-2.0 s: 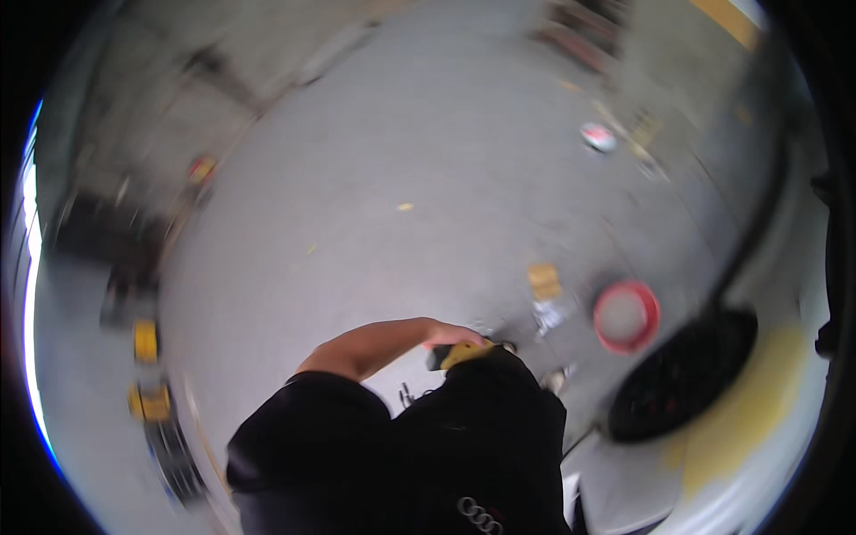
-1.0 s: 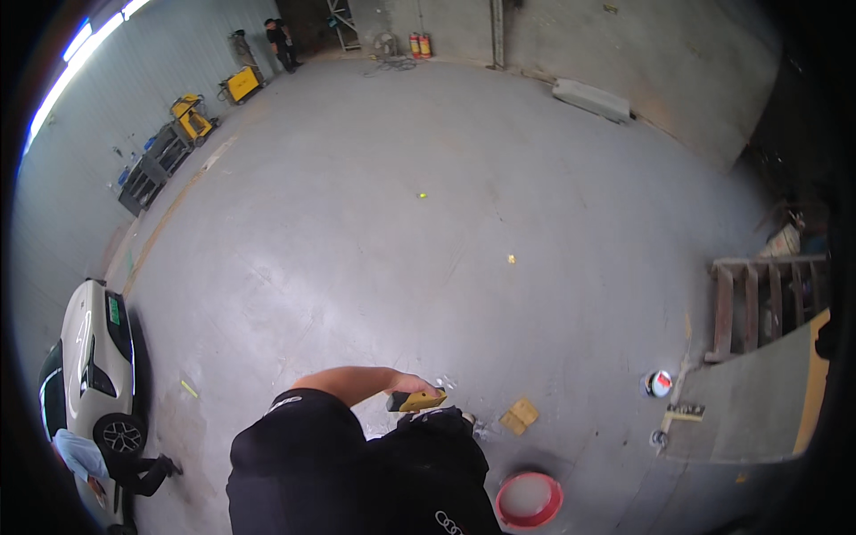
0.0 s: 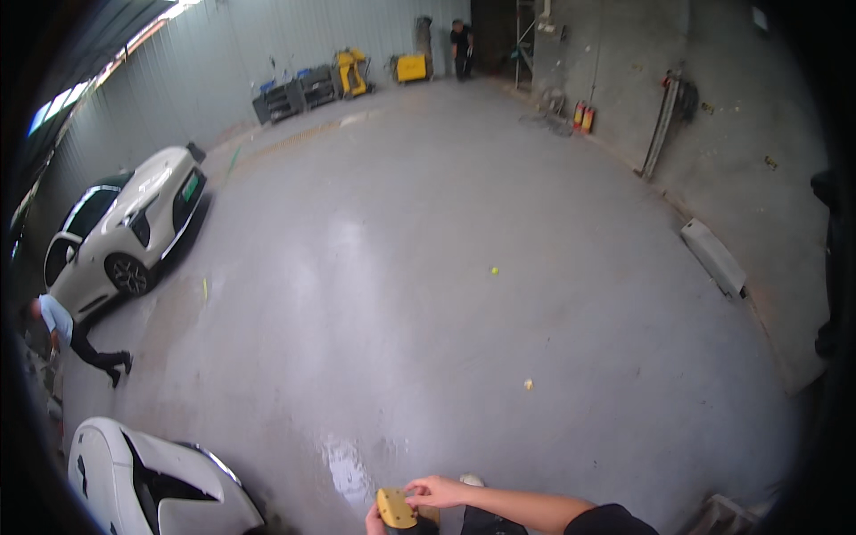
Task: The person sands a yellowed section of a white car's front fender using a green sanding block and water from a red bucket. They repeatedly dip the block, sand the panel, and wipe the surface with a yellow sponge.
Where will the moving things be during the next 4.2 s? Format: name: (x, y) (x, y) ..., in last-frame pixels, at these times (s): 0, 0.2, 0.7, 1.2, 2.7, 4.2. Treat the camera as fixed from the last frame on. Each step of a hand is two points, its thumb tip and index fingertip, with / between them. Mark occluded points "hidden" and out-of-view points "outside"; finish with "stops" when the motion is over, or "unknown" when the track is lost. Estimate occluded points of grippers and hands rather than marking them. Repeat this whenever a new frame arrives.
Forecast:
green sanding block: (400, 519) outside outside outside outside outside
round yellow sanding pad with white back: (395, 507) (399, 528) outside outside outside hidden
gray sandpaper sheet with tan backing: (422, 515) (422, 515) (422, 515) (423, 510) outside hidden
left hand: (374, 494)/(390, 491) (405, 528)/(411, 526) outside outside outside outside
right hand: (408, 506)/(405, 492) outside/(405, 532) outside (410, 507)/(406, 492) outside outside

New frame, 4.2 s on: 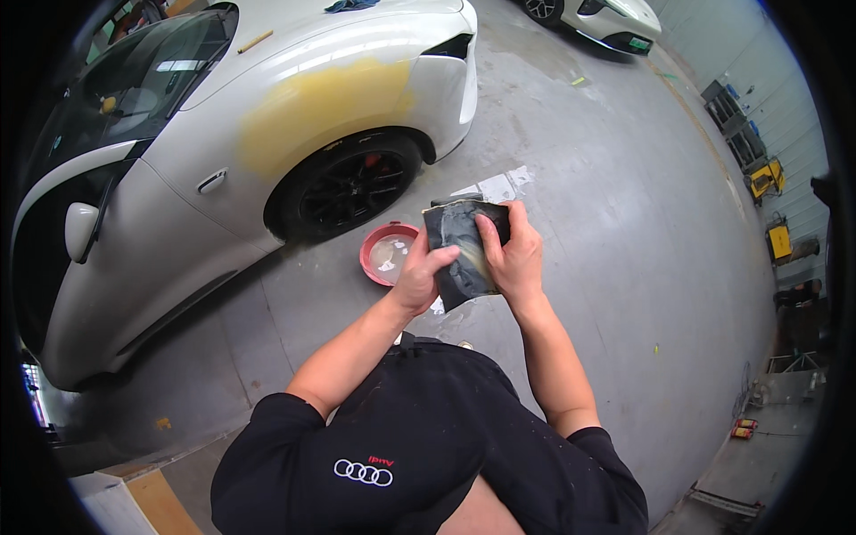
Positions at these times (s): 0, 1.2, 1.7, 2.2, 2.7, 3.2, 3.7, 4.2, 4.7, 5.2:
green sanding block: (461, 241) (406, 249) (427, 270) (413, 268) (406, 257) (313, 147) (329, 140) (273, 174) (309, 153) (302, 146)
gray sandpaper sheet with tan backing: (464, 253) (416, 253) (432, 268) (421, 266) (415, 254) (305, 138) (316, 138) hidden hidden hidden
left hand: (452, 248)/(458, 217) (392, 246)/(396, 246) (408, 275)/(418, 278) (397, 272)/(407, 277) (387, 263)/(394, 266) (317, 134)/(304, 151) (319, 137)/(307, 151) (279, 161)/(268, 179) (308, 142)/(295, 160) (309, 133)/(293, 148)
right hand: (480, 217)/(495, 211) (402, 250)/(405, 246) (423, 267)/(423, 264) (408, 256)/(411, 258) (378, 213)/(382, 215) (278, 80)/(264, 87) (292, 72)/(261, 77) stops

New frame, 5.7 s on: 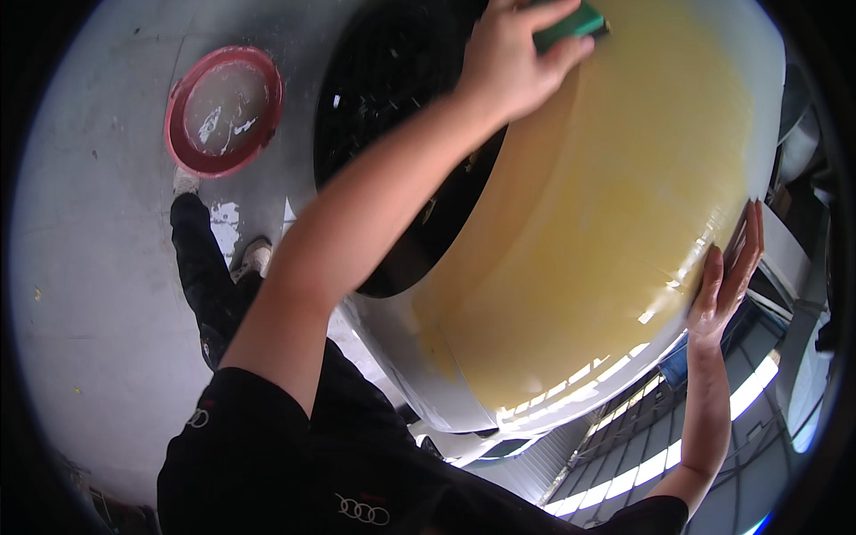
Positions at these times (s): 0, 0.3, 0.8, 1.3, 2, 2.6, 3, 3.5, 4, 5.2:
green sanding block: (567, 24) outside (538, 76) outside outside (513, 73) outside (543, 113) (509, 195) (544, 50)
gray sandpaper sheet with tan backing: (603, 29) hidden hidden hidden hidden hidden hidden hidden hidden (586, 55)
left hand: (580, 72)/(576, 17) (569, 22)/outside (555, 96)/(559, 40) (569, 14)/outside (579, 15)/outside (531, 95)/(526, 40) (571, 37)/outside (557, 145)/(569, 87) (527, 230)/(547, 182) (563, 93)/(565, 36)
right hand: (720, 252)/(752, 203) (716, 255)/(750, 205) (711, 260)/(749, 211) (714, 265)/(750, 215) (717, 263)/(752, 210) (717, 266)/(751, 211) (718, 265)/(752, 212) (719, 262)/(751, 209) (730, 237)/(757, 188) (731, 241)/(757, 192)

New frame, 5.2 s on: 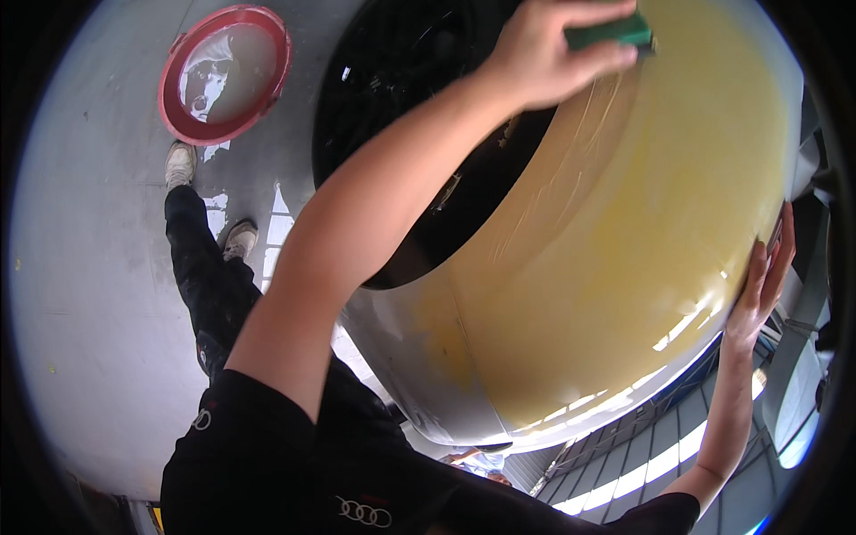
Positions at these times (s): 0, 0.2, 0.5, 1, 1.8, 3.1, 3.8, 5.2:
green sanding block: (609, 32) (505, 209) (541, 104) (544, 195) (595, 50) (671, 114) (654, 47) (422, 309)
gray sandpaper sheet with tan backing: (650, 44) (549, 204) hidden hidden hidden (703, 159) hidden (454, 299)
left hand: (625, 78)/(631, 23) (532, 243)/(552, 183) (550, 143)/(562, 84) (552, 220)/(577, 164) (606, 87)/(623, 24) (626, 213)/(671, 171) (669, 95)/(674, 34) (432, 329)/(436, 291)
right hand: (762, 249)/(782, 204) (766, 256)/(783, 210) (766, 255)/(786, 209) (767, 255)/(783, 210) (752, 254)/(782, 205) (775, 235)/(787, 196) (755, 258)/(782, 212) (680, 184)/(735, 142)

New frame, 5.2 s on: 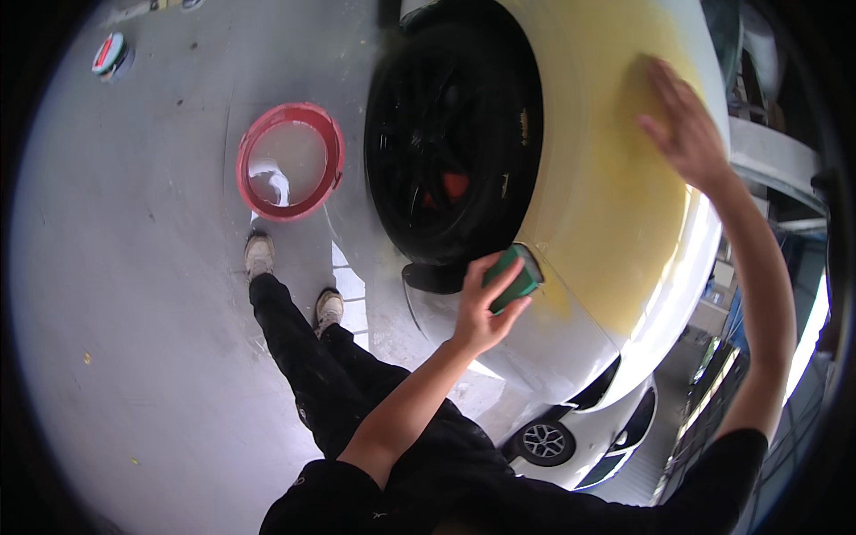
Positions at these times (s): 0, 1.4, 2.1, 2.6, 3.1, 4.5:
green sanding block: (511, 277) (324, 137) (250, 113) (271, 149) (275, 175) (527, 211)
gray sandpaper sheet with tan backing: (531, 261) (325, 132) (251, 110) (272, 145) hidden (542, 220)
left hand: (523, 293)/(516, 257) (273, 110)/(274, 119) (536, 19)/(533, 72) outside (718, 81)/(737, 123) (694, 73)/(726, 122)
right hand: (637, 113)/(656, 62) (352, 137)/(323, 107) (262, 131)/(271, 117) (282, 165)/(279, 170) (281, 163)/(277, 177) (546, 201)/(523, 228)

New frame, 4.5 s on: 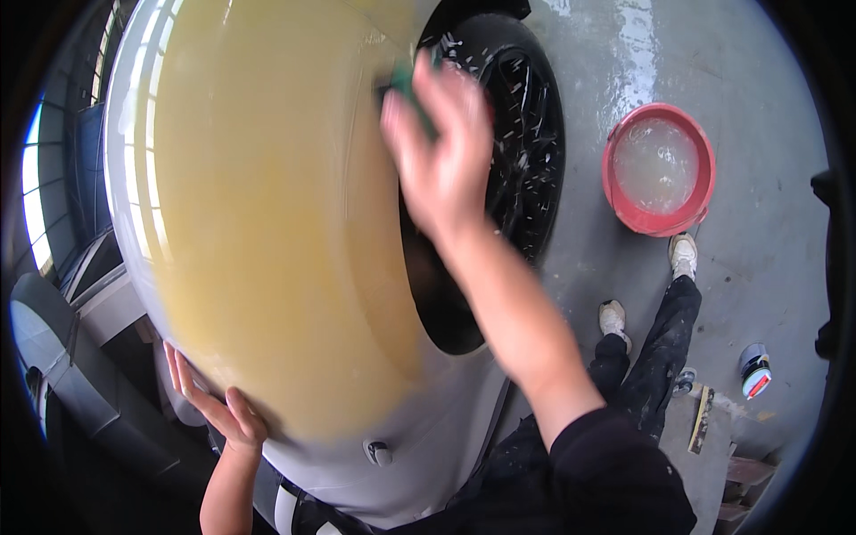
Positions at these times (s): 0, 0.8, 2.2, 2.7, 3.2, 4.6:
green sanding block: (412, 96) (387, 164) (407, 142) (418, 116) (384, 163) (426, 340)
gray sandpaper sheet with tan backing: (383, 87) (344, 159) (374, 130) (386, 103) (345, 157) (401, 329)
left hand: (230, 389)/(171, 352) (234, 391)/(174, 354) (228, 384)/(168, 346) (227, 387)/(169, 350) (227, 391)/(169, 350) (205, 382)/(158, 340)
right hand: (381, 118)/(414, 69) (359, 170)/(382, 114) (378, 164)/(405, 121) (389, 142)/(418, 103) (358, 152)/(390, 103) (395, 344)/(403, 313)

